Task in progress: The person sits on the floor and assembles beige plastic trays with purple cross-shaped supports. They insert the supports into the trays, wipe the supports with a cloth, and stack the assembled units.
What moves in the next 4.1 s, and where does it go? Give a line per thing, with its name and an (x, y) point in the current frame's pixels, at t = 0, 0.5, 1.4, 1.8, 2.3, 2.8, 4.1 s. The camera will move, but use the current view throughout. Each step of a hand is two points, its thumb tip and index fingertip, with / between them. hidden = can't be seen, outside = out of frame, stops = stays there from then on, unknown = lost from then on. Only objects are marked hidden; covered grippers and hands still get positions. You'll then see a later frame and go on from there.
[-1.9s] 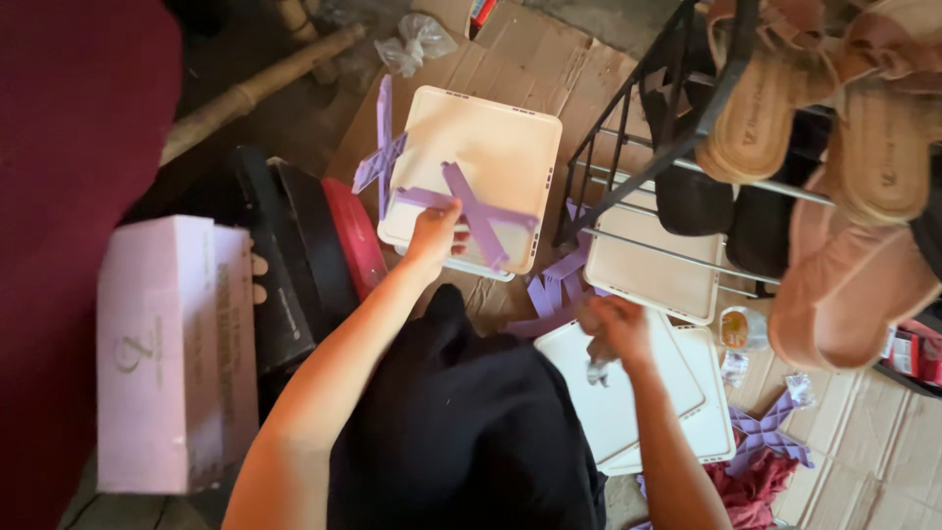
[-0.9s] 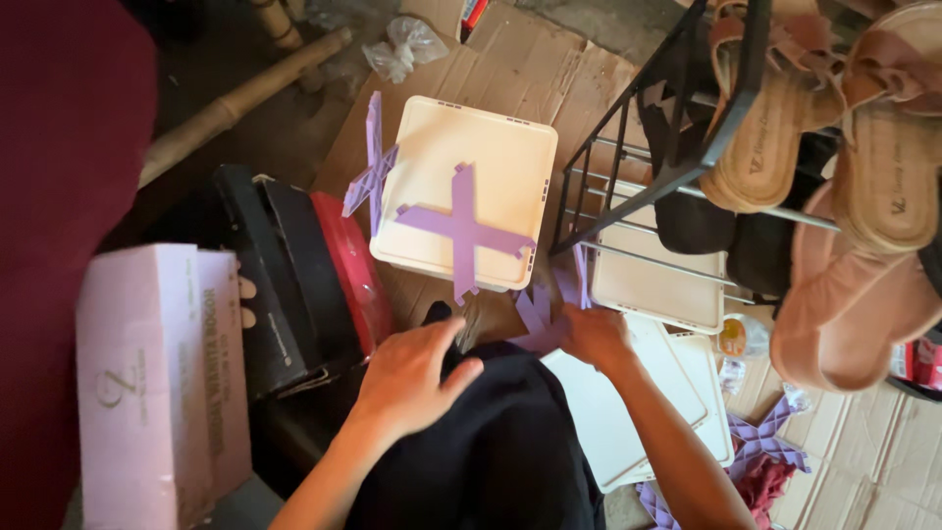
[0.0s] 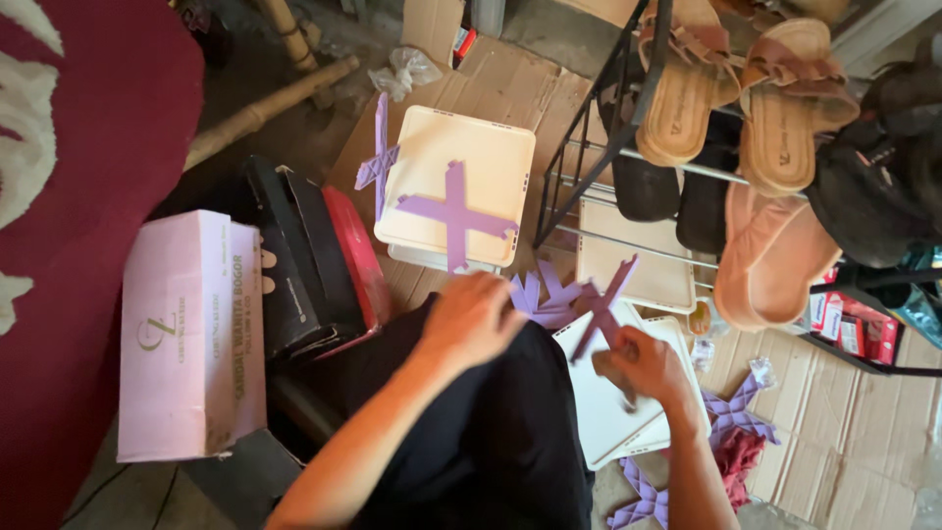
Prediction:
purple cross-shaped support: (602, 309) (569, 360) (542, 378) (541, 374) (523, 402) (540, 407) (513, 382)
small gray-brown wiping cloth: (620, 377) (548, 501) outside (556, 387) (599, 373) (574, 361) (529, 447)
left hand: (523, 322)/(509, 294) (560, 351)/(575, 326) (497, 387)/(549, 323) (529, 374)/(569, 368) (508, 384)/(543, 362) (526, 398)/(555, 367) (451, 354)/(531, 337)
right hand: (610, 356)/(621, 355) (549, 520)/(540, 458) (598, 524)/(623, 484) (552, 402)/(569, 381) (591, 348)/(601, 341) (577, 351)/(586, 333) (531, 443)/(533, 421)

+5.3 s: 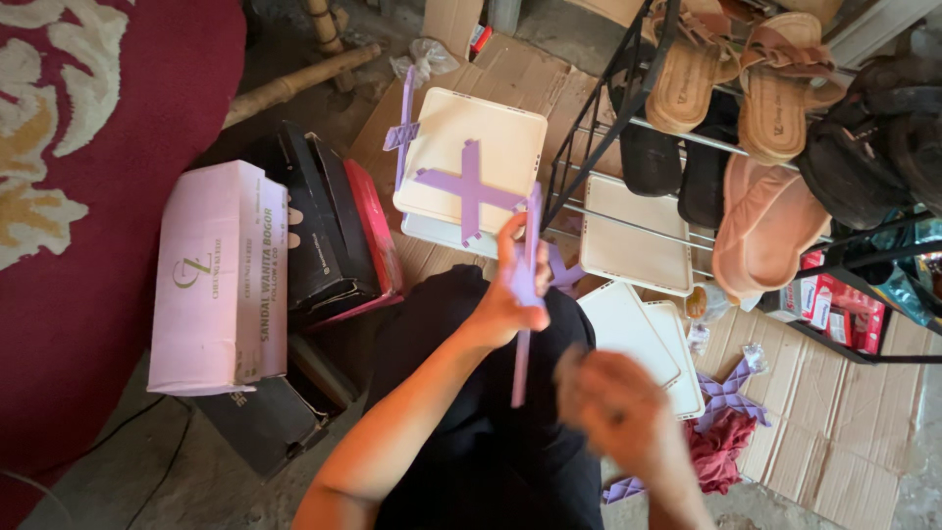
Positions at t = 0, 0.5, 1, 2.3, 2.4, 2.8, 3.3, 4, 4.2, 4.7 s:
purple cross-shaped support: (525, 287) (500, 273) (506, 287) (537, 325) (538, 328) (512, 314) (543, 356) (531, 358) (533, 356) (535, 375)
small gray-brown wiping cloth: (577, 386) (531, 367) (540, 375) (575, 348) (575, 361) (598, 415) (597, 317) (562, 336) (593, 324) (552, 296)
left hand: (555, 320)/(531, 214) (487, 251)/(503, 206) (474, 251)/(516, 252) (548, 305)/(538, 300) (545, 308)/(534, 306) (533, 311)/(523, 302) (558, 367)/(571, 330) (547, 358)/(557, 330) (542, 357)/(553, 330) (553, 376)/(551, 362)
right hand: (582, 389)/(579, 365) (530, 382)/(529, 358) (537, 369)/(536, 345) (581, 370)/(580, 361) (588, 386)/(585, 373) (629, 429)/(615, 413) (602, 323)/(594, 299) (574, 349)/(573, 332) (604, 320)/(606, 297) (545, 316)/(540, 293)

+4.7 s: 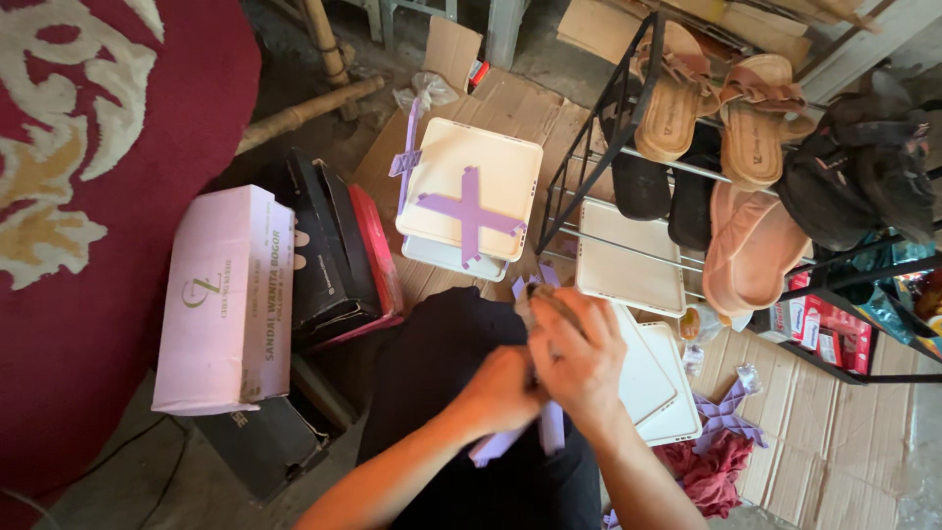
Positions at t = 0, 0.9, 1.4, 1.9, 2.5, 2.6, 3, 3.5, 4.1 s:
purple cross-shaped support: (533, 386) (496, 312) (510, 314) (489, 322) (521, 351) (540, 374) (534, 377) (534, 367) (491, 308)
small gray-brown wiping cloth: (548, 306) (527, 381) (528, 360) (665, 373) (622, 387) (641, 361) (576, 381) (584, 392) (541, 406)
left hand: (550, 387)/(548, 373) (490, 284)/(510, 247) (505, 283)/(530, 257) (494, 294)/(527, 266) (523, 320)/(565, 314) (540, 331)/(579, 322) (537, 348)/(578, 329) (535, 336)/(576, 315) (504, 299)/(498, 249)
right hand: (541, 326)/(536, 303) (495, 429)/(487, 410) (511, 385)/(506, 361) (652, 369)/(652, 345) (630, 397)/(618, 372) (640, 374)/(643, 353) (589, 394)/(587, 383) (584, 404)/(576, 390) (522, 409)/(520, 391)

